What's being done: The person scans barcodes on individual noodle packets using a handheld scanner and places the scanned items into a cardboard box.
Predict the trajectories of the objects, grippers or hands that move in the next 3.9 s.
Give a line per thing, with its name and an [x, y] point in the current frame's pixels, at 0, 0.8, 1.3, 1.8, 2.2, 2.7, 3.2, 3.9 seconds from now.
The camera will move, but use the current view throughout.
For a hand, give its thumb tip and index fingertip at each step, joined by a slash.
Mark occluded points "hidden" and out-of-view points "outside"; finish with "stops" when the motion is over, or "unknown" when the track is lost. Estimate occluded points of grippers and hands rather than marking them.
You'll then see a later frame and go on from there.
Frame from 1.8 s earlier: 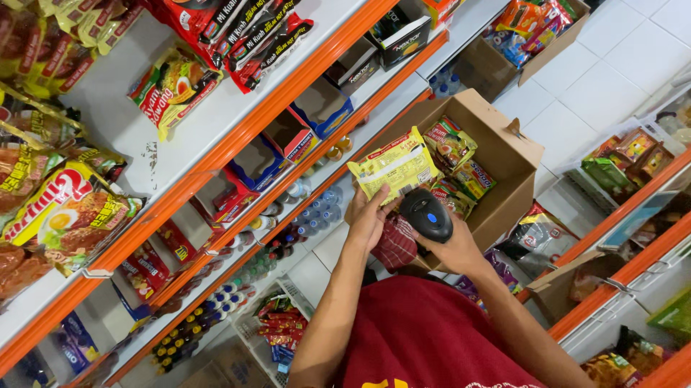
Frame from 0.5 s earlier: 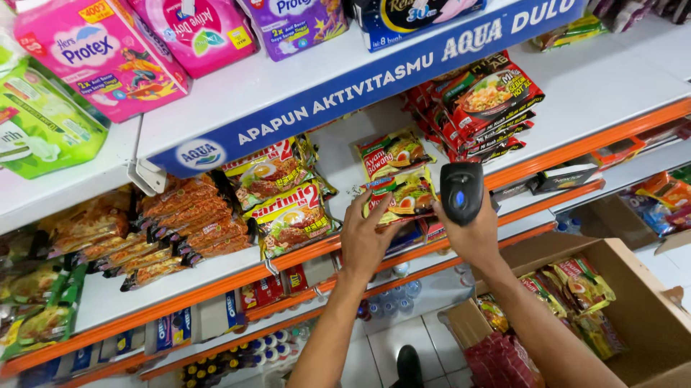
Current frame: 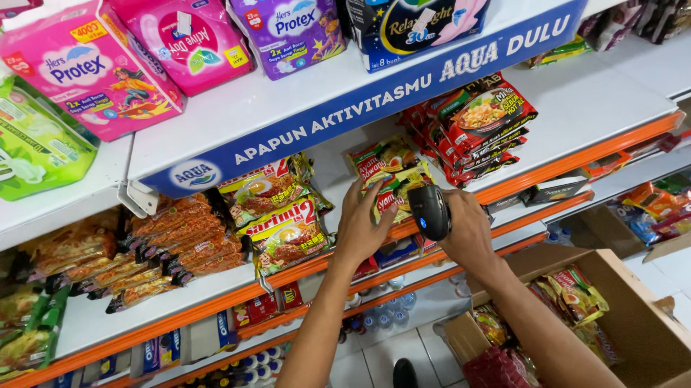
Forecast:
black handheld barcode scanner: [430, 211] [440, 238] [516, 324] [527, 308] [537, 304] [586, 298] [571, 309] [553, 289]
yellow Ayam Bawang noodle packet: [397, 191] [387, 170] stops
yellow Ayam Bawang noodle packet: hidden hidden [575, 329] [566, 328] [559, 327] [551, 326] [513, 326] [486, 296]
left hand: [394, 207]/[380, 179] [393, 224]/[385, 204] [496, 341]/[494, 321] [495, 334]/[495, 318] [501, 331]/[499, 314] [531, 321]/[507, 305] [505, 323]/[481, 296] [475, 310]/[462, 285]
right hand: [433, 223]/[441, 201] [435, 248]/[442, 216] [509, 339]/[517, 326] [518, 327]/[544, 303] [530, 331]/[553, 305] [574, 318]/[562, 302] [548, 338]/[552, 307] [531, 310]/[534, 286]

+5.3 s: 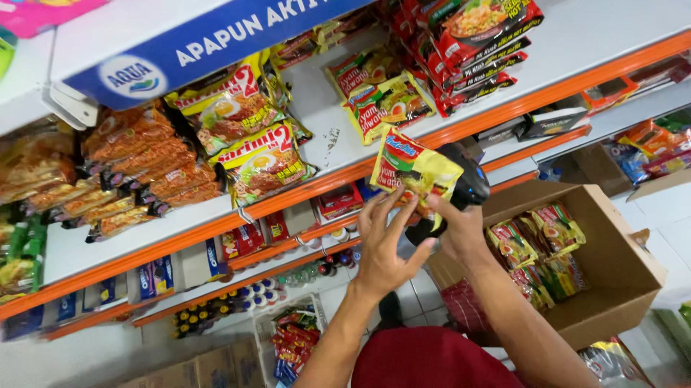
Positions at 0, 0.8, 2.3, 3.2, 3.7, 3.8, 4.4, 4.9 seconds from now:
black handheld barcode scanner: [464, 178] [431, 170] [458, 230] [498, 248] [515, 255] [527, 257] [556, 257] [539, 263]
yellow Ayam Bawang noodle packet: [415, 172] [395, 137] [385, 128] stops
yellow Ayam Bawang noodle packet: [512, 244] [512, 244] [512, 244] [512, 244] [523, 238] [536, 236] [498, 248] [469, 247]
left hand: [427, 238]/[409, 196] [396, 168]/[388, 144] [421, 221]/[420, 218] [497, 282]/[497, 277] [516, 291]/[511, 249] [522, 286]/[518, 242] [488, 251]/[488, 248] [451, 261]/[451, 249]
right hand: [430, 200]/[433, 174] [422, 182]/[434, 152] [451, 243]/[466, 213] [493, 262]/[502, 253] [510, 269]/[517, 262] [520, 273]/[524, 259] [534, 269]/[541, 265] [506, 268]/[517, 262]

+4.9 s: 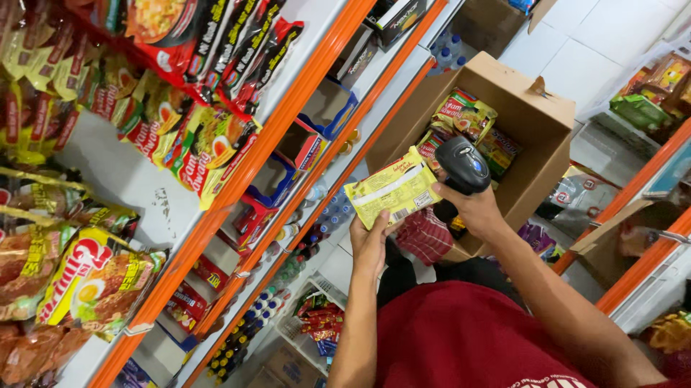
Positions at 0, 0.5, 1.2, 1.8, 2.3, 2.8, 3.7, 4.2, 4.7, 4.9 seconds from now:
black handheld barcode scanner: [462, 166] [415, 205] [352, 254] [350, 254] [376, 226] [354, 195] [248, 200] [219, 190] [227, 187] [326, 195]
yellow Ayam Bawang noodle packet: [393, 189] [342, 199] [317, 202] [314, 201] [320, 212] [308, 241] [214, 144] [200, 133] [179, 128] [156, 136]
left hand: [384, 212]/[381, 197] [330, 221]/[338, 207] [305, 228]/[312, 212] [303, 227]/[307, 209] [329, 241]/[311, 222] [284, 281]/[241, 246] [196, 194]/[163, 168] [179, 196]/[148, 171] [162, 204]/[139, 185] [245, 230]/[244, 224]
right hand: [436, 188]/[443, 175] [398, 227]/[400, 214] [344, 277]/[349, 259] [347, 280]/[349, 255] [354, 249]/[363, 225] [343, 241]/[333, 199] [269, 211]/[227, 167] [246, 203]/[200, 165] [246, 203]/[201, 159] [320, 213]/[312, 186]

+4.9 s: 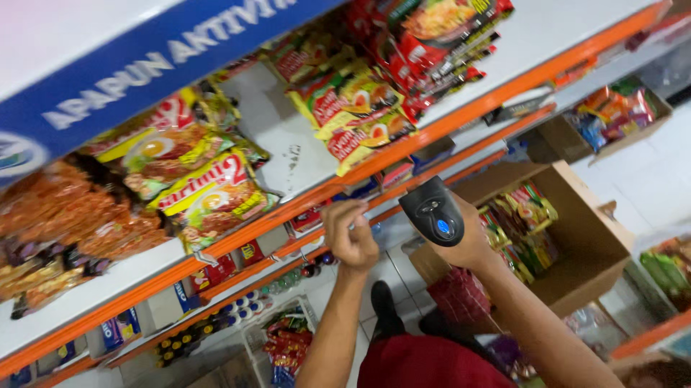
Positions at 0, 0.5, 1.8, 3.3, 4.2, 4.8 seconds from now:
black handheld barcode scanner: [433, 212] [495, 245] [500, 225] [478, 221] [408, 285] [404, 295]
yellow Ayam Bawang noodle packet: hidden [482, 216] [482, 226] [408, 238] [371, 232] [371, 232]
left hand: [362, 214]/[363, 208] [478, 266]/[475, 263] [501, 263]/[495, 246] [390, 251]/[397, 246] [357, 254]/[360, 242] [357, 255]/[361, 242]
right hand: [420, 227]/[423, 201] [489, 262]/[493, 254] [497, 243]/[496, 238] [452, 241]/[459, 227] [397, 313]/[406, 307] [393, 324]/[400, 310]

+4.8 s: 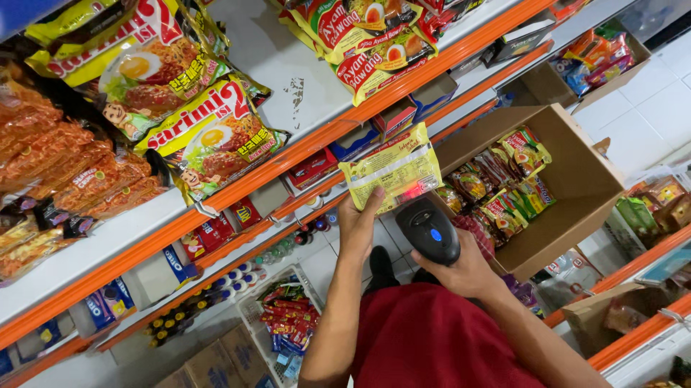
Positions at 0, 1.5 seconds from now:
black handheld barcode scanner: [429, 228] [465, 109]
yellow Ayam Bawang noodle packet: [391, 169] [402, 114]
left hand: [379, 189]/[380, 179] [400, 162]/[394, 121]
right hand: [415, 256]/[423, 244] [457, 104]/[429, 101]

